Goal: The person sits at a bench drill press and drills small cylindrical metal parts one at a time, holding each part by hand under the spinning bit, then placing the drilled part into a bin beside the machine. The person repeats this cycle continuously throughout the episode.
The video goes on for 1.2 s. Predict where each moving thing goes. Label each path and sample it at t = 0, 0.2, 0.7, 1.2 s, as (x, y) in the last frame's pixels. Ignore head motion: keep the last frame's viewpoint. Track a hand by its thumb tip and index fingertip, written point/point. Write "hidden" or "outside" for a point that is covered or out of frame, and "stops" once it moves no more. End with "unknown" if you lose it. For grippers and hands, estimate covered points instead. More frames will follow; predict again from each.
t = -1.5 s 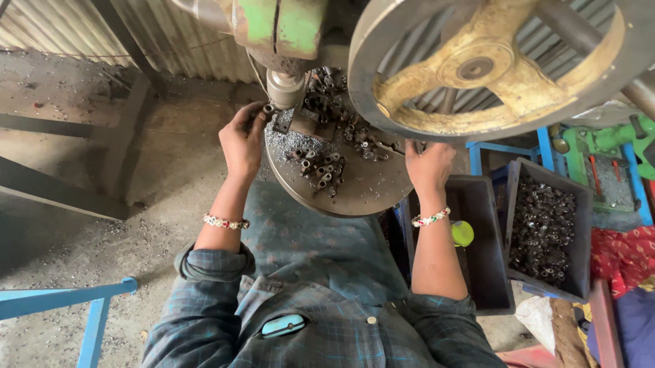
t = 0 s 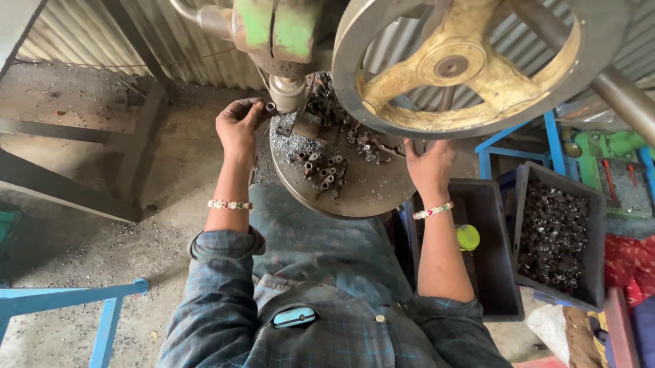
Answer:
small cylindrical metal part: (269, 107) (271, 110) (268, 109) (222, 99)
left hand: (261, 102)/(260, 100) (260, 107)/(258, 103) (260, 102)/(259, 101) (215, 95)/(217, 98)
right hand: (406, 141)/(436, 133) (406, 143)/(434, 135) (407, 149)/(425, 140) (408, 150)/(428, 138)

